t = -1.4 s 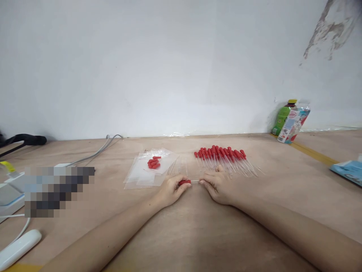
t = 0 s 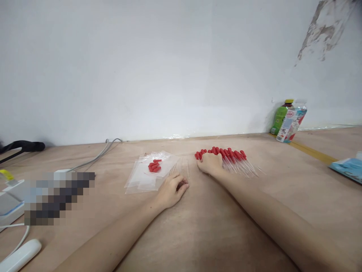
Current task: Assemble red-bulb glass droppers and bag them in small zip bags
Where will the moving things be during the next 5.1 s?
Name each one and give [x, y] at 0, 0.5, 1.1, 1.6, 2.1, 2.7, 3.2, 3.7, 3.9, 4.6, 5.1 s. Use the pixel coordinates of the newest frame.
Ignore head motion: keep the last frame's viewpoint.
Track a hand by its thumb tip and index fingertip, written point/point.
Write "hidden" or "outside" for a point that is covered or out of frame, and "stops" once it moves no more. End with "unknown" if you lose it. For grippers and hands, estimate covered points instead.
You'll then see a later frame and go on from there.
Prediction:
red rubber bulb: hidden hidden hidden [182, 173] [184, 177] [187, 187] [186, 187] [193, 175] [203, 155] hidden hidden
glass dropper tube: hidden hidden [201, 172] [197, 174] [196, 180] [198, 185] [196, 187] [203, 177] [211, 159] hidden hidden
left hand: [187, 185]/[187, 185] [166, 163]/[166, 166] [158, 167]/[158, 169] [181, 173]/[183, 174] [189, 179]/[188, 178] [192, 189]/[192, 190] [192, 189]/[192, 190] [188, 186]/[190, 175] [189, 186]/[191, 180] [190, 186]/[192, 187] [164, 166]/[160, 168]
right hand: [200, 159]/[203, 162] [188, 166]/[192, 169] [207, 174]/[209, 176] [206, 177]/[202, 177] [203, 184]/[200, 183] [206, 184]/[203, 186] [201, 185]/[205, 192] [208, 175]/[208, 180] [214, 157]/[214, 161] [211, 158]/[212, 159] [184, 162]/[188, 167]

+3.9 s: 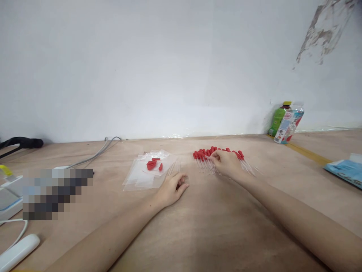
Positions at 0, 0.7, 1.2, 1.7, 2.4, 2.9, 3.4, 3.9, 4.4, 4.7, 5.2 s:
red rubber bulb: [161, 167] [161, 167] [161, 165] [166, 162] [187, 183] [188, 179] [189, 186] [188, 188] [188, 187] [193, 185] [203, 152]
glass dropper tube: hidden hidden hidden hidden [205, 175] [199, 181] [200, 185] [199, 187] [197, 187] [203, 185] hidden
left hand: [187, 185]/[189, 178] [188, 185]/[190, 185] [162, 164]/[158, 167] [166, 165]/[165, 165] [190, 185]/[191, 184] [189, 181]/[191, 181] [191, 186]/[194, 188] [193, 191]/[193, 191] [193, 190]/[193, 189] [188, 186]/[189, 171] [189, 187]/[190, 187]
right hand: [212, 156]/[212, 160] [209, 157]/[210, 158] [183, 161]/[186, 166] [179, 163]/[182, 166] [213, 179]/[207, 177] [207, 184]/[203, 185] [207, 185]/[203, 187] [206, 186]/[205, 191] [201, 186]/[205, 194] [206, 183]/[206, 187] [203, 155]/[205, 160]

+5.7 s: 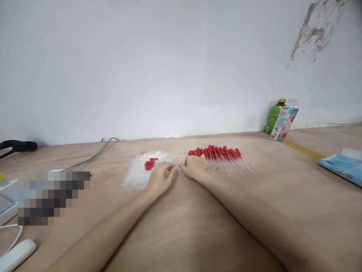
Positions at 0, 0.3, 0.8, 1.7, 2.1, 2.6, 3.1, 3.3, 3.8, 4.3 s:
red rubber bulb: [154, 159] [154, 159] [164, 166] [183, 181] [184, 183] [184, 189] [184, 189] [184, 187] [198, 148] hidden
glass dropper tube: hidden hidden [193, 174] [194, 181] [193, 184] [194, 187] [193, 188] [192, 187] [202, 154] hidden
left hand: [175, 169]/[176, 170] [154, 156]/[153, 157] [155, 162]/[155, 160] [186, 184]/[187, 184] [186, 185]/[187, 187] [189, 190]/[189, 191] [189, 190]/[190, 190] [188, 190]/[189, 188] [187, 188]/[187, 187] [185, 184]/[186, 182]
right hand: [181, 163]/[187, 166] [181, 167]/[185, 170] [200, 176]/[201, 178] [202, 183]/[197, 182] [201, 186]/[196, 187] [200, 186]/[198, 188] [196, 186]/[199, 193] [197, 187]/[198, 192] [202, 155]/[206, 162] [187, 160]/[190, 163]

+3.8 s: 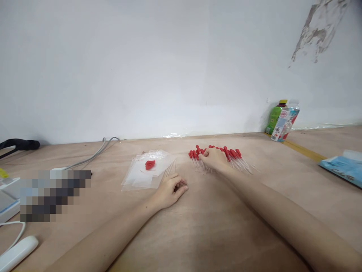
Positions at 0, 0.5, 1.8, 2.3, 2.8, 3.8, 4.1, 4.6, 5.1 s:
red rubber bulb: hidden hidden [184, 178] [186, 183] [187, 183] [187, 189] [192, 173] [206, 151] hidden
glass dropper tube: hidden hidden [206, 175] [199, 183] [198, 184] [197, 188] [202, 178] hidden hidden
left hand: [187, 187]/[187, 187] [185, 184]/[186, 181] [183, 180]/[188, 177] [190, 182]/[190, 185] [189, 184]/[190, 185] [192, 191]/[194, 190] [176, 171]/[177, 169] [157, 167]/[159, 162] [153, 167]/[150, 165]
right hand: [202, 155]/[206, 162] [187, 160]/[191, 163] [212, 178]/[207, 174] [207, 185]/[202, 185] [204, 186]/[198, 187] [201, 188]/[200, 196] [204, 178]/[204, 185] [207, 154]/[212, 160] [184, 166]/[192, 169]

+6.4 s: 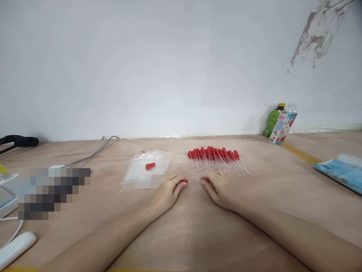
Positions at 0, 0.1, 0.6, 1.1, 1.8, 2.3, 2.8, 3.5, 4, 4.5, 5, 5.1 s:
red rubber bulb: [184, 181] [184, 180] [184, 180] [185, 185] [184, 187] [202, 150] hidden hidden hidden hidden hidden hidden
glass dropper tube: [197, 178] [195, 180] [194, 180] [195, 185] [193, 187] hidden hidden hidden hidden hidden hidden hidden
red rubber bulb: hidden hidden hidden hidden hidden [149, 166] [151, 166] [154, 164] [179, 177] [182, 178] [184, 186] [184, 186]
glass dropper tube: hidden hidden hidden hidden hidden hidden hidden [179, 166] [197, 176] [192, 181] [194, 185] [193, 185]
left hand: [185, 183]/[188, 182] [186, 182]/[189, 183] [185, 182]/[187, 184] [186, 186]/[188, 187] [189, 189]/[191, 188] [154, 163]/[154, 162] [154, 166]/[155, 164] [149, 167]/[152, 168] [181, 179]/[184, 177] [184, 181]/[187, 181] [186, 187]/[189, 190] [186, 187]/[189, 190]
right hand: [205, 182]/[202, 182] [203, 184]/[200, 183] [201, 184]/[199, 185] [201, 185]/[196, 187] [197, 186]/[197, 191] [203, 154]/[205, 160] [196, 156]/[200, 159] [181, 169]/[184, 170] [204, 179]/[198, 178] [199, 185]/[196, 184] [200, 186]/[196, 187] [200, 186]/[197, 187]

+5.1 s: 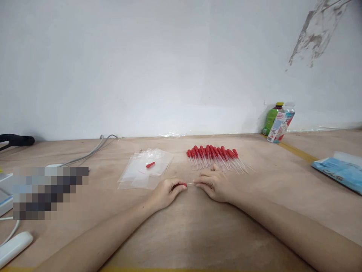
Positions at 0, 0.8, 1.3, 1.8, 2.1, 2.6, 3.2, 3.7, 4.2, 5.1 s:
red rubber bulb: [183, 184] [182, 188] [193, 161] [202, 151] hidden hidden hidden hidden hidden hidden
glass dropper tube: [192, 184] [191, 188] [201, 168] hidden hidden hidden hidden hidden hidden hidden
red rubber bulb: [150, 165] [150, 165] [150, 165] [150, 164] [150, 164] [149, 167] [174, 175] [181, 178] [180, 177] [183, 184]
left hand: [185, 186]/[188, 188] [187, 190]/[188, 191] [157, 160]/[157, 160] [153, 165]/[153, 165] [152, 166]/[152, 166] [151, 166]/[152, 167] [178, 176]/[180, 173] [185, 179]/[187, 178] [182, 179]/[184, 179] [185, 186]/[188, 185]
right hand: [199, 184]/[196, 186] [194, 185]/[197, 195] [202, 169]/[205, 176] [201, 153]/[204, 159] [181, 163]/[182, 163] [173, 174]/[174, 176] [200, 181]/[200, 184] [194, 179]/[193, 180] [196, 182]/[191, 183] [196, 183]/[192, 185]

